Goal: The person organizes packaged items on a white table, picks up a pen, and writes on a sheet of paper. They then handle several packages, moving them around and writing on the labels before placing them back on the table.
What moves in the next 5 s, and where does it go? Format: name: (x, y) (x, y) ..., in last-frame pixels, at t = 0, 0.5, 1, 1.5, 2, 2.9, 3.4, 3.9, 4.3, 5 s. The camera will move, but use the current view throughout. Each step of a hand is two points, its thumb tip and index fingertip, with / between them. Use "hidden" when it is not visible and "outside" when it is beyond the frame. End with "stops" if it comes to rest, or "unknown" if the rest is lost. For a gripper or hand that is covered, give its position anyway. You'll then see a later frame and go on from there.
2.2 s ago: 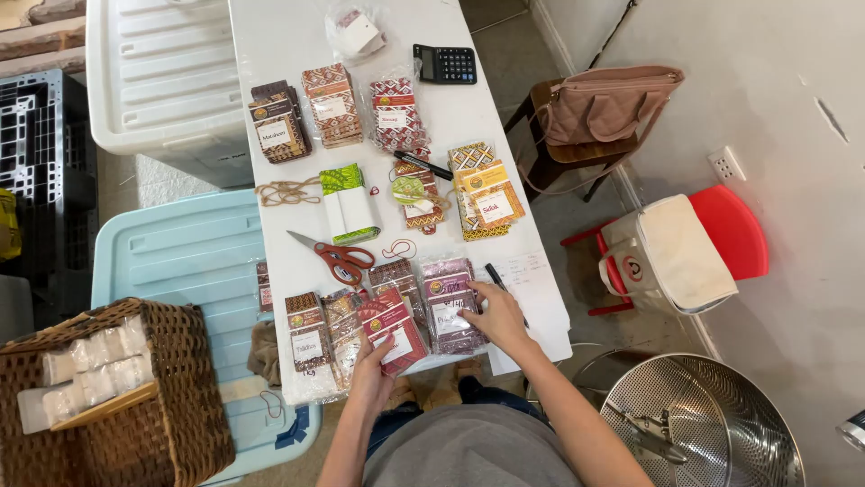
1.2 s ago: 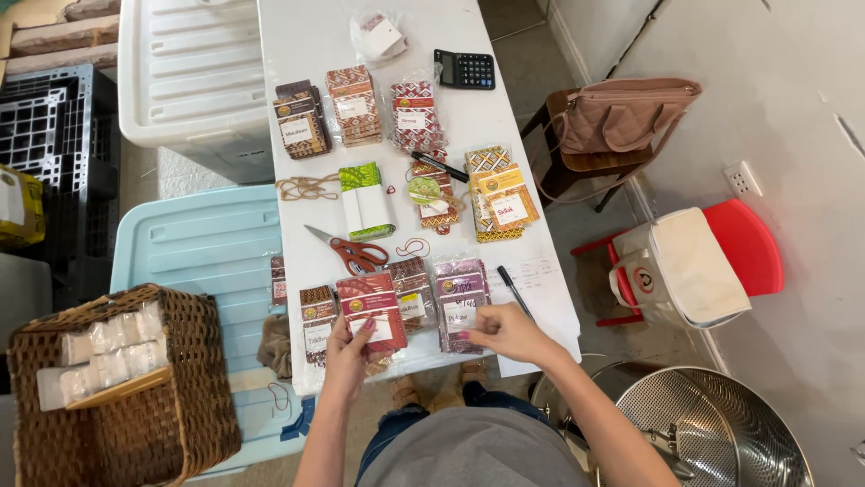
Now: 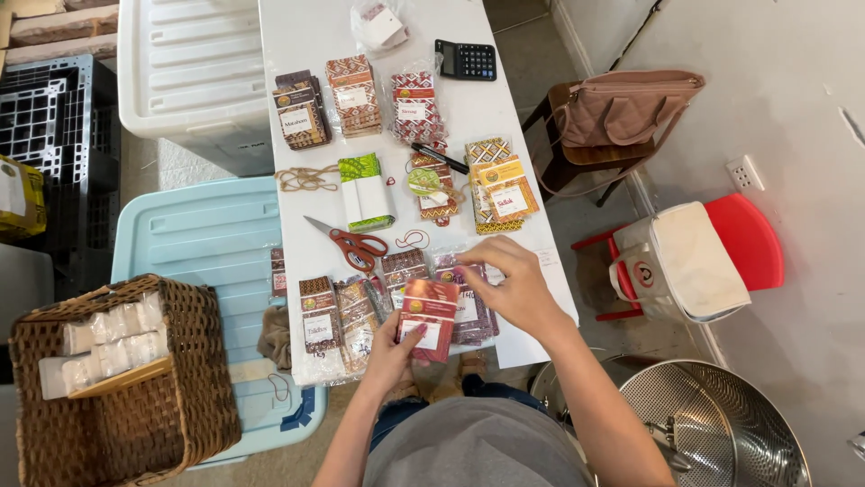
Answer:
red Pukaw packet bundle: (427, 321) (415, 312) (428, 324) (444, 320) (443, 323) (451, 327) (457, 321) (469, 280) (468, 283) (450, 290)
left hand: (425, 328)/(420, 316) (418, 316)/(407, 301) (428, 336)/(420, 317) (428, 333)/(429, 308) (417, 328)/(426, 323) (438, 338)/(434, 331) (443, 335)/(437, 323) (463, 320)/(445, 279) (465, 318)/(445, 275) (442, 323)/(427, 289)
right hand: (459, 269)/(453, 263) (459, 310)/(452, 312) (482, 313)/(479, 313) (468, 321)/(460, 315) (467, 326)/(460, 320) (473, 331)/(465, 325) (482, 327)/(474, 320) (482, 313)/(498, 272) (481, 314)/(496, 275) (538, 310)/(538, 279)

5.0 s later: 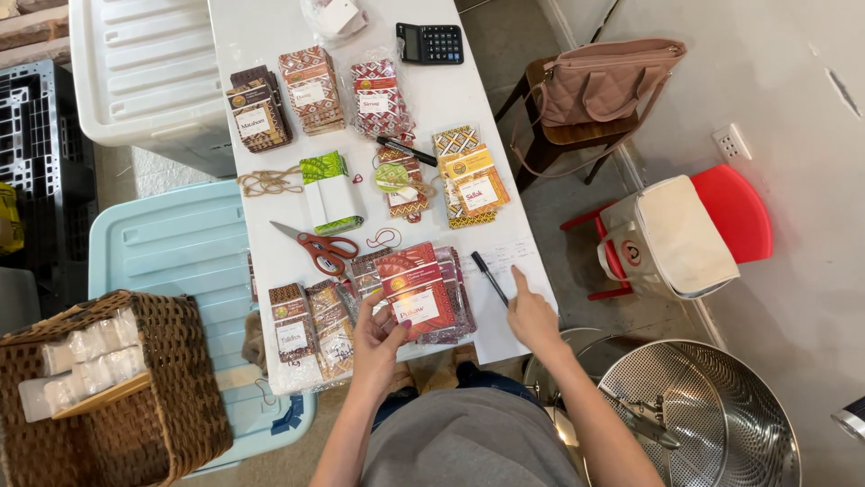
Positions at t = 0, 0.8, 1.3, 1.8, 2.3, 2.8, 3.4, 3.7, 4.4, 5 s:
red Pukaw packet bundle: (415, 291) (414, 285) (401, 296) (433, 301) (432, 300) (393, 345) (368, 345) (366, 347) (363, 349) (371, 343)
purple Pukaw packet in clear plastic: (454, 291) (454, 291) (454, 291) (454, 291) (454, 291) (454, 291) (420, 292) (420, 298) (459, 272) (429, 293)
left hand: (408, 326)/(391, 292) (410, 320)/(391, 284) (399, 326)/(382, 296) (425, 325)/(413, 299) (423, 320)/(412, 301) (393, 342)/(391, 333) (364, 349)/(360, 335) (363, 351)/(358, 334) (357, 345)/(361, 334) (366, 344)/(366, 331)
right hand: (511, 304)/(510, 272) (530, 295)/(525, 266) (523, 286)/(526, 255) (445, 287)/(455, 278) (435, 308)/(458, 275) (410, 346)/(411, 337) (425, 328)/(459, 282) (426, 330)/(457, 283) (485, 279)/(479, 273) (455, 296)/(473, 280)

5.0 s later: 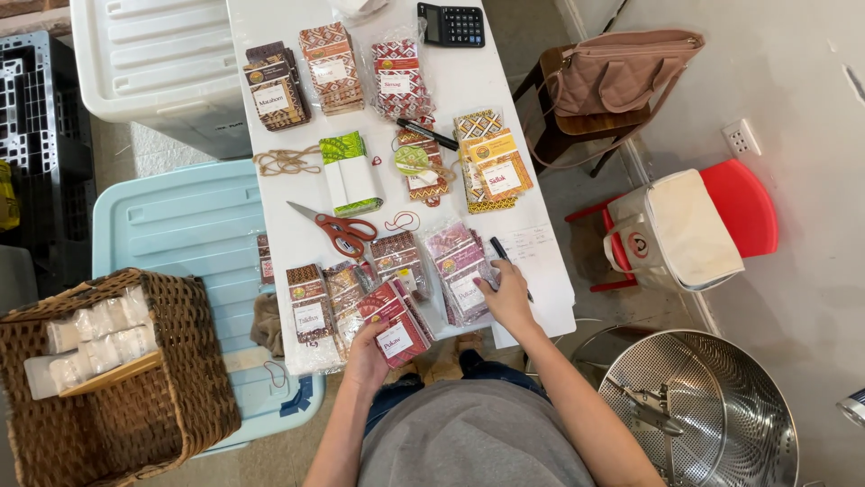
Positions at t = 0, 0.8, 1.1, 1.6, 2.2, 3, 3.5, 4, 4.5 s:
red Pukaw packet bundle: (393, 323) (400, 331) (397, 329) (391, 333) (425, 327) (408, 326) (399, 302) (399, 322) (409, 298)
purple Pukaw packet in clear plastic: (461, 272) (459, 272) (457, 270) (473, 258) (455, 293) (405, 281) (400, 257) (405, 279) (403, 260)
brown packet with yellow-marked label: (399, 264) (399, 264) (399, 264) (399, 264) (399, 264) (399, 264) (391, 230) stops
left hand: (389, 324)/(388, 311) (393, 321)/(405, 317) (388, 321)/(400, 317) (382, 326)/(395, 317) (418, 337)/(418, 311) (415, 324)/(388, 299) (405, 302)/(376, 282) (406, 324)/(380, 303) (416, 300)/(375, 268)
right hand: (476, 279)/(492, 264) (472, 301)/(495, 281) (473, 300)/(492, 280) (491, 283)/(496, 270) (478, 325)/(474, 302) (450, 329)/(441, 307) (464, 305)/(452, 289) (468, 286)/(487, 266) (416, 294)/(425, 259)

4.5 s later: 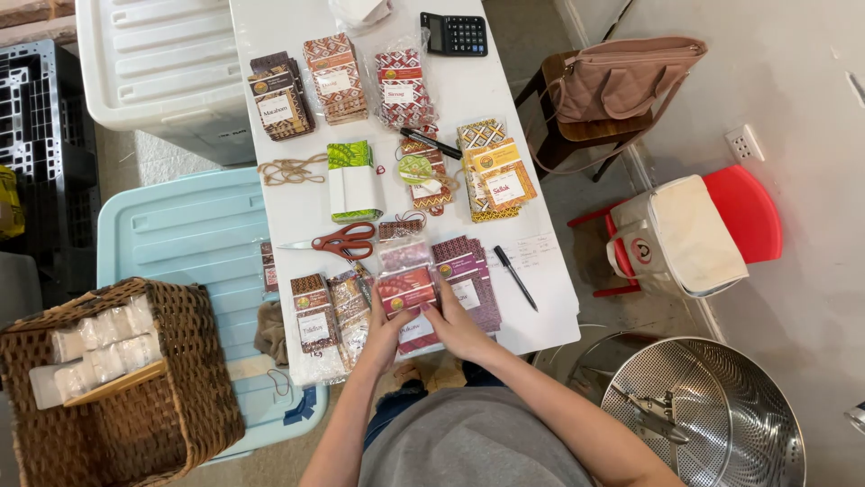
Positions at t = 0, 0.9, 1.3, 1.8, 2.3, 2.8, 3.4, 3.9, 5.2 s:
red Pukaw packet bundle: (412, 308) (402, 266) stops
purple Pukaw packet in clear plastic: (407, 271) (398, 232) (396, 222) stops
small maroon packet with red-marked label: (269, 266) (269, 266) (269, 266) (269, 266) (269, 266) (269, 266) (271, 262) (266, 258) (461, 321)
left hand: (420, 311)/(378, 278) (400, 281)/(369, 243) (384, 324)/(380, 311) (338, 360)/(329, 334) (328, 369)/(324, 346) (309, 356)/(313, 345) (272, 288)/(262, 284) (266, 278)/(266, 278) (459, 350)/(455, 332)
right hand: (419, 305)/(429, 269) (460, 297)/(459, 281) (426, 310)/(419, 304) (366, 344)/(361, 340) (356, 355)/(352, 351) (362, 355)/(352, 357) (323, 311)/(319, 308) (317, 317)/(314, 314) (491, 320)/(477, 323)

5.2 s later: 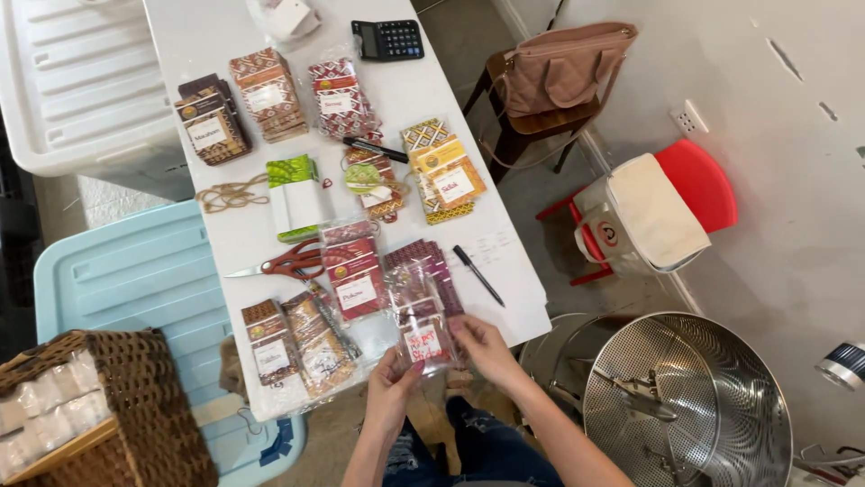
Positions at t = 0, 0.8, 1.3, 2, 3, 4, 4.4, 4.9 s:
small maroon packet with red-marked label: (423, 333) (425, 297) (417, 297) (421, 297) (415, 307) stops
slim black pen: (478, 275) (556, 294) (549, 310) (523, 316) (556, 274) (554, 287) stops
left hand: (424, 364)/(419, 345) (424, 322)/(411, 306) (418, 321)/(405, 308) (423, 317)/(400, 302) (525, 345)/(512, 299) stops
right hand: (454, 327)/(441, 332) (525, 280)/(533, 290) (548, 276)/(528, 287) (518, 286)/(516, 283) (558, 248)/(537, 259) (558, 263)/(536, 276) stops

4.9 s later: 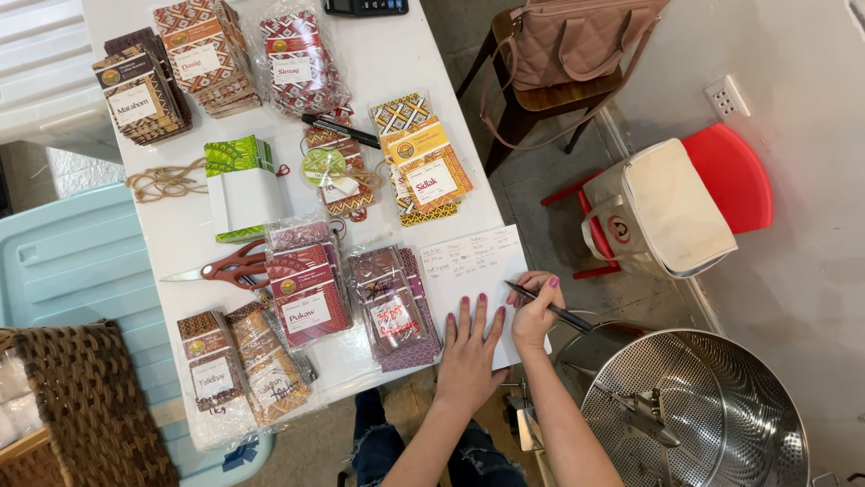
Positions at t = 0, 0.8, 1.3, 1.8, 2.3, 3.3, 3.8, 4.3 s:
slim black pen: (549, 306) (548, 306) (547, 305) (548, 304) (548, 268) (541, 266) (543, 264) (539, 257)
right hand: (554, 279)/(528, 290) (553, 279)/(526, 291) (552, 279)/(525, 290) (555, 277)/(526, 289) (520, 235)/(518, 265) (519, 232)/(511, 258) (514, 232)/(521, 264) (508, 228)/(516, 263)

